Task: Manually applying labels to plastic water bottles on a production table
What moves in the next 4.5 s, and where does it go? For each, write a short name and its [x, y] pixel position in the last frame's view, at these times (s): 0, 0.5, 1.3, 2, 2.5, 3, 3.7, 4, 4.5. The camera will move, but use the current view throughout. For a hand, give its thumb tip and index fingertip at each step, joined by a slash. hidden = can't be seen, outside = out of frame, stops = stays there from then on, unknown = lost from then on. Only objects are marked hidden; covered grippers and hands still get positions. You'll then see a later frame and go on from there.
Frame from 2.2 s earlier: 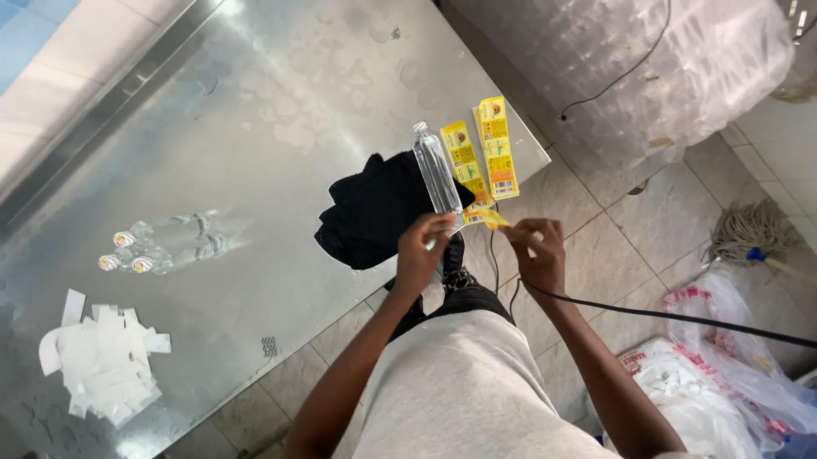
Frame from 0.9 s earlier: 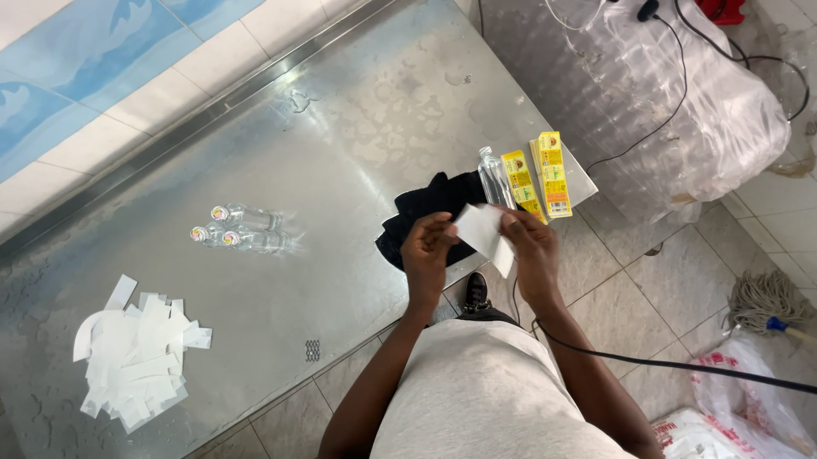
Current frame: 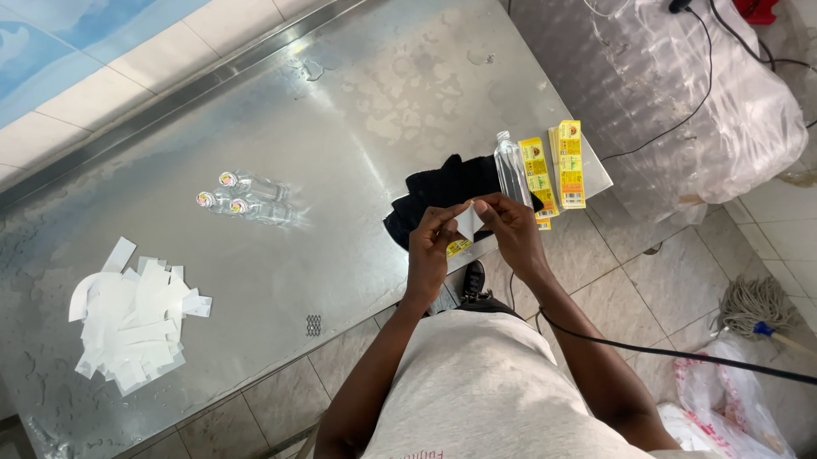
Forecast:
yellow bottle label: [460, 240] [483, 219] [470, 203] [389, 272] [398, 244] [378, 231] [492, 222] [528, 208] [526, 194]
white label backing strip: [466, 222] [424, 199] [429, 234] [381, 273] [210, 292] hidden hidden hidden hidden
left hand: [451, 218]/[464, 203] [397, 204]/[391, 180] [413, 236]/[420, 232] [360, 251]/[380, 242] [169, 321]/[178, 307] [248, 290]/[257, 283] [475, 221]/[470, 220] [511, 212]/[503, 212] [511, 199]/[498, 203]
right hand: [476, 202]/[468, 202] [518, 221]/[512, 225] [502, 194]/[495, 192] [391, 261]/[387, 255] [429, 237]/[429, 228] [423, 246]/[413, 252] [535, 249]/[533, 231] [553, 208]/[546, 212] [542, 189]/[541, 195]

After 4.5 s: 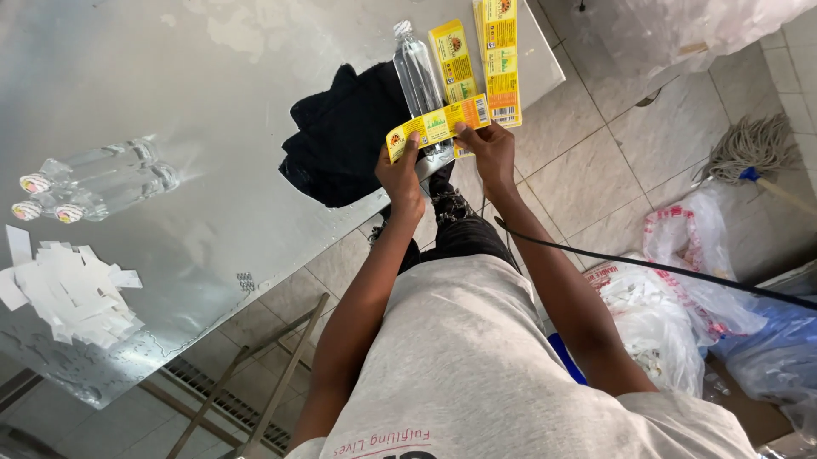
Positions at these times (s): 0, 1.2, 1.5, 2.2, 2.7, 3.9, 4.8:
clear plastic water bottle: [420, 84] [414, 92] [393, 108] [328, 209] [287, 310] [298, 454] hidden
yellow bottle label: [438, 125] [424, 132] [425, 143] [383, 210] [330, 328] [298, 450] hidden
left hand: [420, 134]/[409, 134] [412, 137]/[400, 139] [372, 165]/[358, 151] [311, 188]/[277, 188] [269, 308]/[223, 296] [296, 451]/[293, 454] unknown
right hand: [451, 122]/[457, 123] [420, 144]/[457, 119] [418, 177]/[447, 124] [365, 242]/[365, 189] [325, 325]/[300, 273] outside [329, 363]/[315, 344]

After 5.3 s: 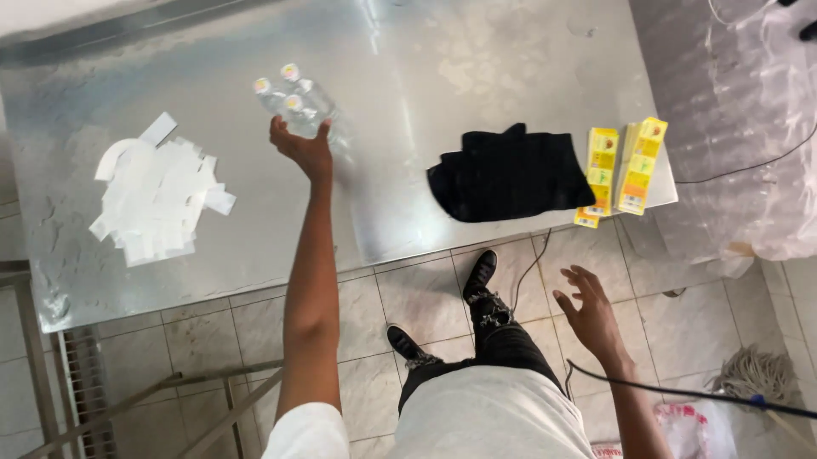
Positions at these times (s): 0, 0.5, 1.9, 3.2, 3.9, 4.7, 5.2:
clear plastic water bottle: [304, 119] [361, 140] [561, 169] [566, 158] stops
yellow bottle label: hidden hidden [631, 206] [588, 201] [574, 182] [563, 170] [461, 170]
white label backing strip: hidden hidden hidden [600, 148] [602, 140] [538, 158] [293, 187]
left hand: [327, 124]/[274, 117] [371, 143]/[331, 129] [576, 155]/[538, 141] [572, 154]/[567, 146] [577, 130]/[569, 105] [525, 165]/[536, 149] [250, 199]/[263, 197]
right hand: [554, 295]/[562, 274] [609, 240]/[609, 221] [654, 228]/[650, 217] [597, 155]/[585, 153] [661, 161]/[668, 147] [534, 171]/[531, 161] [503, 164]/[504, 156]

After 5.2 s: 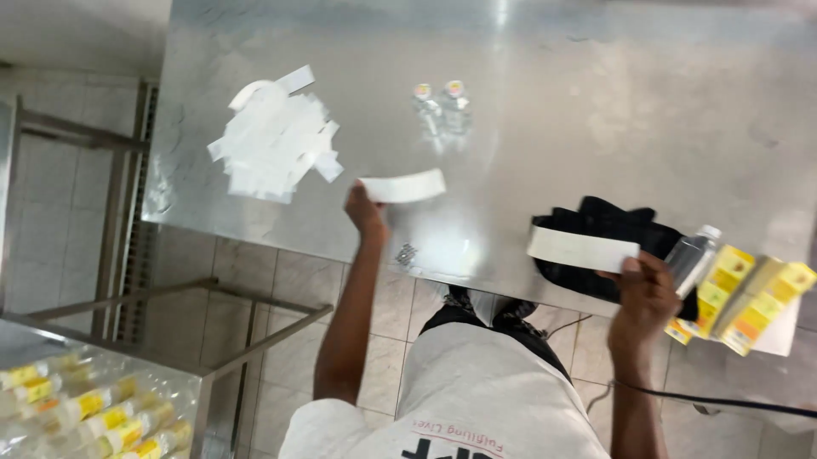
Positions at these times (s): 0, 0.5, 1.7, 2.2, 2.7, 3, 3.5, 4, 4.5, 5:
clear plastic water bottle: [687, 264] [687, 264] [687, 264] [687, 264] [687, 264] [688, 266] [745, 259] [637, 272] [492, 316] [334, 339]
yellow bottle label: [583, 250] [572, 238] [674, 300] [654, 290] [651, 289] [655, 291] [724, 306] [683, 279] [532, 334] [293, 363]
white label backing strip: [402, 187] [271, 125] hidden hidden hidden hidden hidden hidden hidden hidden
left hand: [358, 182]/[369, 181] [324, 166]/[312, 173] [655, 290]/[637, 286] [644, 285]/[624, 278] [642, 284]/[621, 277] [643, 285]/[624, 279] [642, 266]/[630, 246] [627, 244]/[581, 226] [515, 311]/[477, 282] [334, 389]/[287, 382]
right hand: [632, 265]/[636, 256] [620, 277]/[615, 274] [702, 309]/[693, 310] [681, 301]/[676, 304] [680, 300]/[675, 302] [678, 298]/[687, 303] [705, 326]/[755, 307] [641, 320]/[677, 289] [520, 351]/[526, 299] [311, 361]/[332, 349]

